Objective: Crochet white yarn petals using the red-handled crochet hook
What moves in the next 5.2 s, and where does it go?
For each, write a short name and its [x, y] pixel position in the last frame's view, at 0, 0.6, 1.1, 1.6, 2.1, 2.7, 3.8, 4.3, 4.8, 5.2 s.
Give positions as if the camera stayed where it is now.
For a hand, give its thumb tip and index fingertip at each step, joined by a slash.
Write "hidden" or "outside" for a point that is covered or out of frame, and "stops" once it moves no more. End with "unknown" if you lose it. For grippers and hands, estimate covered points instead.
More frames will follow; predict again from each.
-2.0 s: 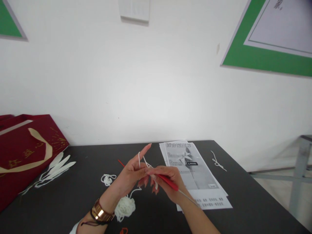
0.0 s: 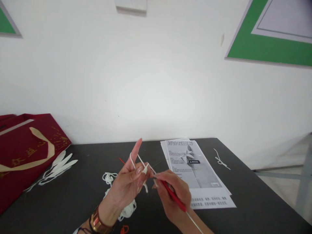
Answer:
red-handled crochet hook: [174, 196] [177, 175] [168, 167] [165, 165] [163, 169] [163, 167] [145, 152] [146, 153] [160, 167] [162, 168]
white crocheted petal in progress: [145, 174] [150, 171] [147, 171] [149, 176] [150, 171] [149, 175] [144, 159] [142, 160] [150, 177] [150, 185]
ball of white yarn: [128, 208] [128, 208] [128, 208] [128, 208] [128, 208] [128, 208] [128, 208] [132, 210] [136, 210] [136, 210]
left hand: [144, 170]/[138, 142] [148, 168]/[137, 143] [142, 167]/[134, 141] [145, 171]/[139, 142] [150, 169]/[147, 145] [152, 168]/[153, 150] [144, 158]/[144, 156] [140, 163]/[140, 158] [147, 177]/[149, 166] [146, 185]/[148, 168]
right hand: [156, 183]/[154, 178] [164, 170]/[161, 171] [166, 164]/[162, 161] [162, 165]/[160, 163] [155, 168]/[152, 164] [156, 166]/[153, 163] [139, 189]/[139, 205] [137, 210]/[140, 217] [164, 161]/[159, 163] [162, 166]/[160, 168]

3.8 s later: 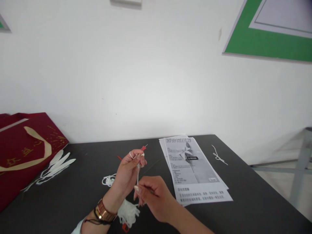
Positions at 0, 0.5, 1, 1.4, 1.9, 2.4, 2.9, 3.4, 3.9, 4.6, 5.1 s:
red-handled crochet hook: [143, 149] [144, 150] [158, 163] [160, 164] [167, 161] [161, 178] [162, 166] [170, 169] [172, 172] [176, 199] [156, 197]
white crocheted petal in progress: [142, 156] [140, 156] [148, 173] [148, 180] [148, 173] [144, 167] [144, 189] [145, 200] [146, 200] [147, 190] [147, 172]
ball of white yarn: [128, 212] [131, 206] [134, 204] stops
left hand: [142, 155]/[142, 153] [138, 159]/[138, 155] [144, 173]/[147, 163] [143, 181]/[146, 164] [147, 175]/[148, 162] [140, 169]/[144, 146] [137, 192]/[155, 160] [137, 203]/[159, 168] [138, 203]/[160, 169] [142, 195]/[159, 163] [144, 172]/[145, 144]
right hand: [137, 185]/[137, 201] [136, 206]/[139, 212] [162, 157]/[157, 160] [160, 162]/[158, 164] [164, 160]/[164, 162] [156, 180]/[153, 173] [165, 161]/[160, 165] [171, 164]/[168, 170] [174, 166]/[170, 173] [169, 205]/[160, 196] [154, 198]/[147, 202]

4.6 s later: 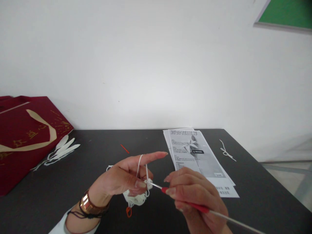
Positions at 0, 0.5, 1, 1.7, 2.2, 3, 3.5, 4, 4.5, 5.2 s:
red-handled crochet hook: [185, 200] [159, 192] [178, 200] [192, 167] [176, 158] [171, 179] [174, 170] [183, 169] [187, 173] [170, 157]
white crocheted petal in progress: [149, 184] [150, 165] [148, 166] [151, 176] [153, 167] [146, 162] [142, 171] [139, 176] [139, 181] [151, 168]
left hand: [144, 189]/[164, 155] [147, 164]/[148, 133] [145, 167]/[148, 133] [143, 175]/[157, 148] [151, 168]/[153, 139] [139, 160]/[141, 138] [134, 171]/[152, 145] [130, 175]/[148, 154] [131, 176]/[147, 158] [150, 174]/[157, 154]
right hand: [176, 206]/[166, 196] [157, 193]/[149, 197] [172, 200]/[165, 190] [196, 163]/[188, 166] [176, 152]/[172, 155] [164, 177]/[161, 172] [172, 172]/[169, 167] [182, 170]/[179, 167] [186, 176]/[181, 174] [171, 152]/[167, 153]

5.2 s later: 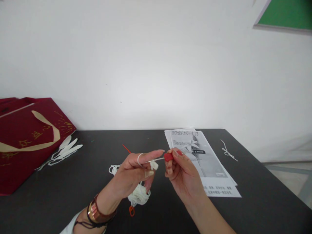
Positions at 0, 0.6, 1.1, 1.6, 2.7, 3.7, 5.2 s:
red-handled crochet hook: [172, 156] [166, 159] [166, 161] [168, 156] [166, 174] [184, 159] [175, 156]
white crocheted petal in progress: [154, 166] [154, 172] [154, 177] [156, 163] [152, 168] [143, 171] [159, 169]
left hand: [153, 172]/[159, 153] [134, 184]/[151, 176] [142, 165]/[133, 187] [153, 163]/[162, 143] [154, 155]/[147, 134] [146, 166]/[149, 136] [162, 158]/[156, 137]
right hand: [173, 151]/[169, 153] [168, 152]/[165, 158] [166, 153]/[165, 159] [170, 150]/[167, 154] [161, 177]/[154, 168] [185, 158]/[181, 158] [163, 154]/[160, 152]

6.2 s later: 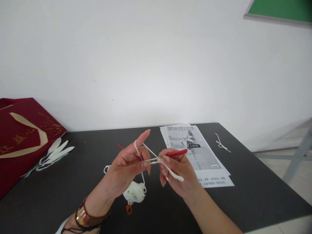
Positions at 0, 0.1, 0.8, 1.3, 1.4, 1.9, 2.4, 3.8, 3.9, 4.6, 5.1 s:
red-handled crochet hook: [175, 153] [175, 154] [176, 161] [178, 164] [178, 165] [176, 167] [172, 167] [171, 166] stops
white crocheted petal in progress: [171, 172] [171, 174] [170, 180] [170, 186] [170, 187] [168, 188] [162, 184] [162, 184] [160, 184] [161, 183] [165, 184]
left hand: [148, 159]/[146, 131] [148, 162]/[148, 132] [150, 163]/[144, 129] [148, 166]/[151, 133] [149, 168]/[152, 133] [147, 169]/[142, 129] [147, 165]/[139, 129] [148, 167]/[150, 132] [149, 166]/[151, 134] [150, 169]/[150, 132] [149, 169]/[150, 132]
right hand: [163, 156]/[160, 156] [163, 158]/[160, 158] [163, 165]/[159, 163] [165, 169]/[160, 167] [164, 171]/[159, 169] [161, 173]/[157, 171] [157, 172]/[153, 169] [155, 171]/[150, 169] [153, 170]/[147, 169] [155, 170]/[149, 171] [157, 170]/[153, 171]

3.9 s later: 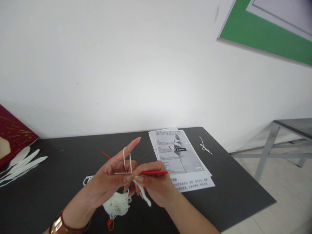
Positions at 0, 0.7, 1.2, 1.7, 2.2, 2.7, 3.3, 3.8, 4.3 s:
white crocheted petal in progress: [142, 192] [143, 191] [146, 191] [148, 196] [148, 197] [148, 197] [149, 198] [147, 198] [144, 194]
left hand: [132, 174]/[137, 140] [132, 177]/[135, 139] [131, 178]/[134, 138] [129, 184]/[136, 141] [126, 186]/[135, 141] [126, 187]/[135, 141] [123, 191]/[134, 142] [123, 192]/[136, 141] [132, 183]/[131, 138]
right hand: [135, 178]/[129, 178] [137, 178]/[131, 179] [139, 177]/[135, 179] [141, 183]/[136, 186] [143, 184]/[138, 187] [142, 182]/[137, 190] [142, 182]/[137, 189] [141, 184]/[137, 187] [139, 178]/[134, 175]

